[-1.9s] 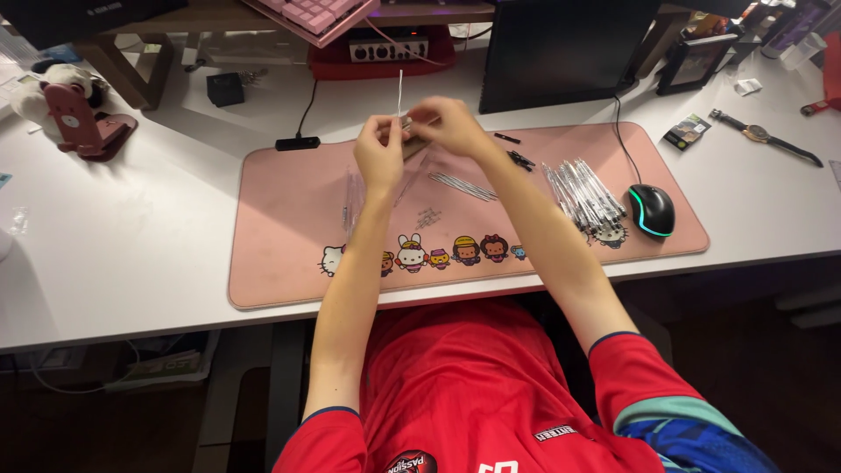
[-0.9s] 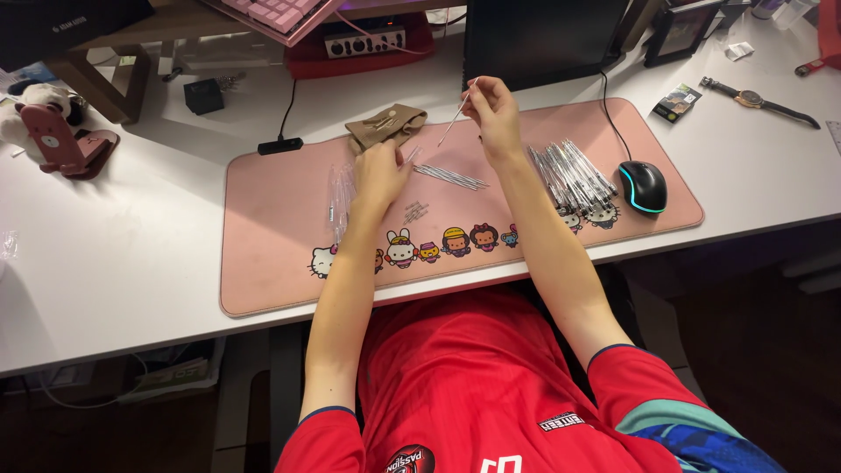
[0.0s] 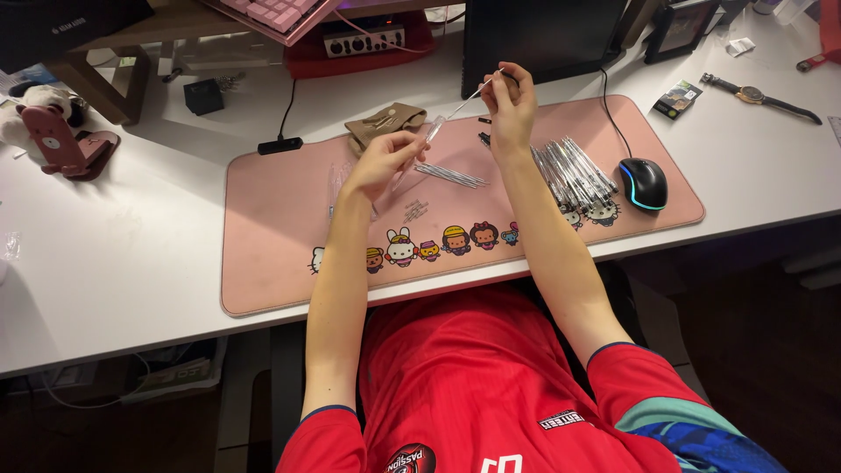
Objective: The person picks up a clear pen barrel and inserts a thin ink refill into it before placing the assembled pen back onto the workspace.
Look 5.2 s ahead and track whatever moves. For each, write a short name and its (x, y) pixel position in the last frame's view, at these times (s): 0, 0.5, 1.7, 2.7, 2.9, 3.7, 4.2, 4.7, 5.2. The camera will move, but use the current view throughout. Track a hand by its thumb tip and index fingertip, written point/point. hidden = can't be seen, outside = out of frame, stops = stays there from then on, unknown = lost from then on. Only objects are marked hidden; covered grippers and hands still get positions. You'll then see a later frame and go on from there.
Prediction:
thin ink refill: (468, 100) (461, 106) (420, 132) hidden hidden hidden hidden hidden hidden
clear pen barrel: (417, 152) (419, 155) (412, 144) (406, 135) (404, 139) (393, 156) (391, 172) stops
black pen clicker piece: (485, 120) (485, 120) (485, 120) (485, 120) (485, 120) (490, 113) (403, 100) (315, 105) (367, 106)
brown cloth: (385, 125) (385, 125) (385, 125) (385, 125) (385, 125) (385, 125) (385, 125) (370, 137) (380, 110)
left hand: (425, 142)/(428, 151) (426, 144)/(428, 154) (418, 134)/(421, 137) (411, 128)/(412, 127) (407, 128)/(408, 133) (397, 155)/(389, 158) (393, 114)/(396, 118) (325, 107)/(336, 113) (366, 111)/(364, 113)
right hand: (497, 74)/(501, 67) (490, 76)/(494, 68) (439, 104)/(434, 102) (422, 118)/(416, 94) (427, 114)/(426, 91) (502, 120)/(505, 118) (413, 112)/(415, 106) (373, 131)/(367, 113) (391, 98)/(389, 95)

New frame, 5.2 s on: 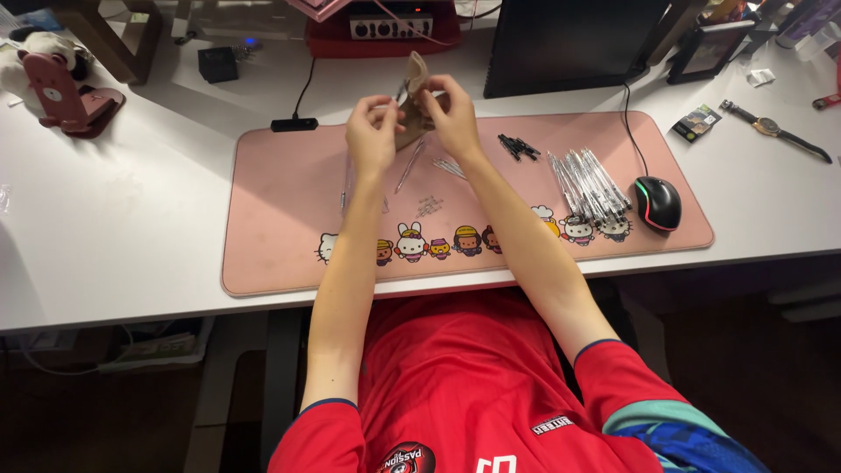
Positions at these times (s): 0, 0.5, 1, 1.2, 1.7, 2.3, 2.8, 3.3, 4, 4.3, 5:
left hand: (394, 102)/(392, 103) (417, 107)/(417, 108) (414, 105)/(412, 105) (417, 105)/(414, 103) (418, 108)/(416, 106) (418, 106)/(415, 101) (411, 103)/(408, 100) (406, 96)/(403, 93) (399, 92)/(398, 89) (410, 97)/(410, 97) (432, 110)/(421, 106)

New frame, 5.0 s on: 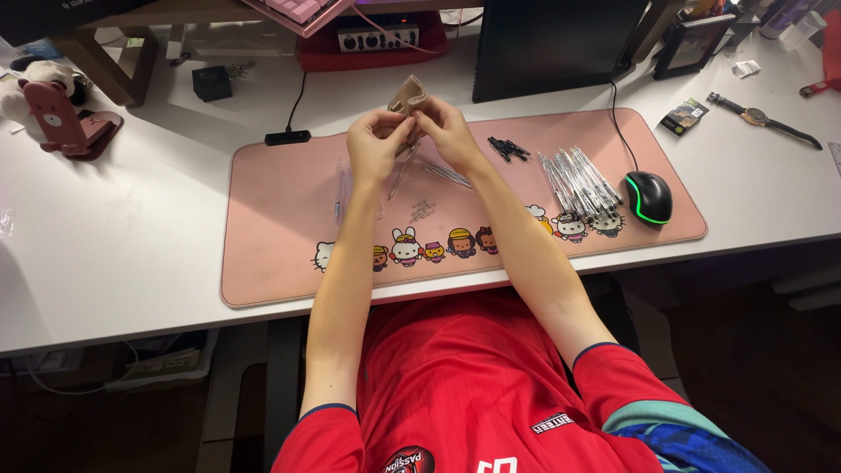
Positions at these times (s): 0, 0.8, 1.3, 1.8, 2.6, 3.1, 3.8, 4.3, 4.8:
left hand: (417, 118)/(407, 115) (404, 114)/(412, 130) (410, 117)/(408, 120) (401, 113)/(407, 128) (408, 116)/(405, 120) (407, 115)/(407, 125) (396, 106)/(392, 104) (390, 105)/(390, 104) (414, 113)/(403, 109)

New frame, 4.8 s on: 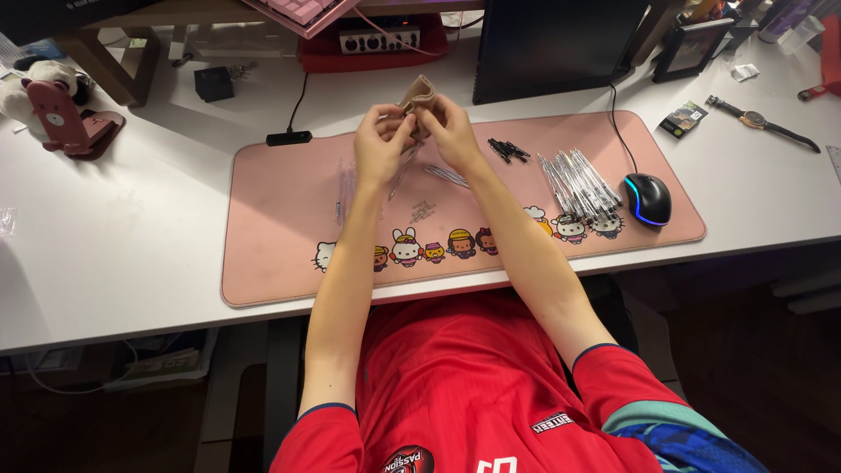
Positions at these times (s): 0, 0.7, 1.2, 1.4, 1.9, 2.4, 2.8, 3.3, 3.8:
black pen clicker piece: hidden hidden hidden hidden hidden hidden (401, 109) (372, 95) (405, 116)
brown cloth: (417, 102) (418, 105) (420, 106) (420, 105) (419, 107) (413, 114) (412, 114) (397, 129) (396, 121)
left hand: (415, 114)/(404, 110) (414, 121)/(411, 119) (413, 119)/(409, 117) (412, 119)/(409, 118) (403, 113)/(401, 112) (397, 109)/(390, 104) (397, 108)/(394, 104) (357, 103)/(361, 99) (411, 118)/(410, 120)
right hand: (413, 106)/(411, 109) (419, 101)/(416, 112) (419, 102)/(416, 114) (415, 105)/(415, 111) (424, 97)/(421, 97) (409, 111)/(413, 110) (413, 106)/(418, 108) (405, 101)/(396, 88) (408, 126)/(404, 108)

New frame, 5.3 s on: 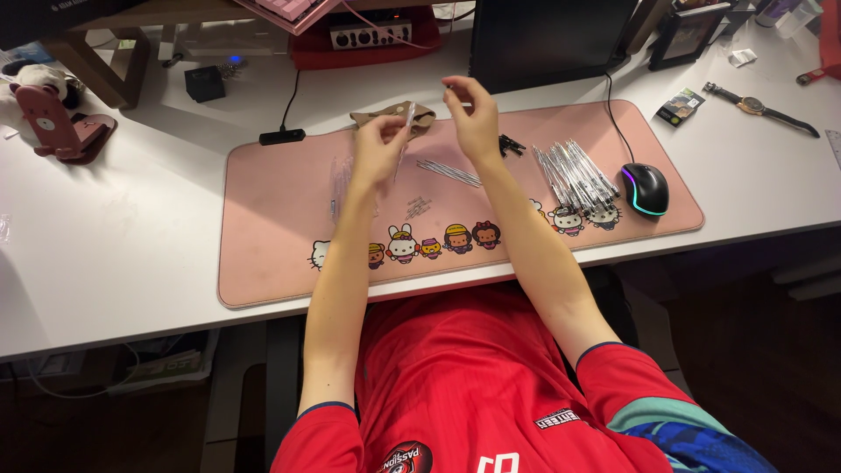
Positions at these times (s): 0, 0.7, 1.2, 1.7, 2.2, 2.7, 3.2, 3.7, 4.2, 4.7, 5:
clear pen barrel: (403, 139) (418, 146) (420, 145) (419, 142) (414, 140) (413, 137) (412, 137) (411, 136) (412, 135) (405, 104) (387, 103)
black pen clicker piece: (449, 89) (446, 95) (447, 98) (436, 106) (427, 107) (424, 100) (421, 101) (421, 99) hidden hidden hidden
left hand: (410, 128)/(408, 121) (425, 137)/(427, 128) (427, 138)/(430, 130) (425, 134)/(428, 128) (420, 129)/(426, 122) (419, 124)/(422, 118) (416, 122)/(422, 123) (417, 121)/(420, 123) (417, 118)/(422, 120) (398, 108)/(399, 101) (385, 97)/(383, 94)
right hand: (446, 91)/(442, 83) (455, 80)/(456, 79) (458, 78)/(459, 78) (441, 88)/(443, 92) (431, 93)/(429, 98) (416, 109)/(419, 93) (417, 110)/(417, 91) (416, 110)/(418, 91) (419, 107)/(423, 88) (431, 98)/(437, 84) (416, 111)/(420, 96)

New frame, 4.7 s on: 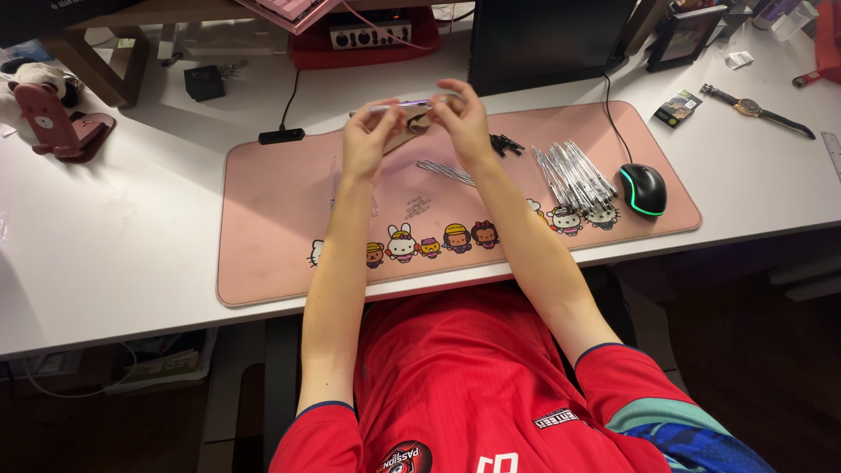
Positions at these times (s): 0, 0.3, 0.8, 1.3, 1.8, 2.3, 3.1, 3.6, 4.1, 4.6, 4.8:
clear pen barrel: (405, 105) (386, 104) (376, 106) (381, 110) (386, 114) (389, 115) (391, 113) (392, 115) (388, 115) (409, 127) (410, 128)
left hand: (398, 109)/(399, 102) (384, 98)/(383, 95) (363, 95)/(371, 99) (369, 99)/(376, 102) (370, 98)/(379, 103) (373, 99)/(382, 104) (378, 101)/(386, 107) (376, 100)/(386, 104) (381, 102)/(394, 107) (409, 114)/(420, 121) (410, 120)/(424, 128)
right hand: (430, 99)/(437, 85) (416, 112)/(419, 97) (413, 114)/(405, 99) (414, 117)/(396, 104) (427, 110)/(395, 110) (420, 115)/(397, 111) (423, 110)/(400, 106) (431, 102)/(400, 110) (431, 102)/(408, 93) (434, 99)/(427, 93) (436, 94)/(425, 88)

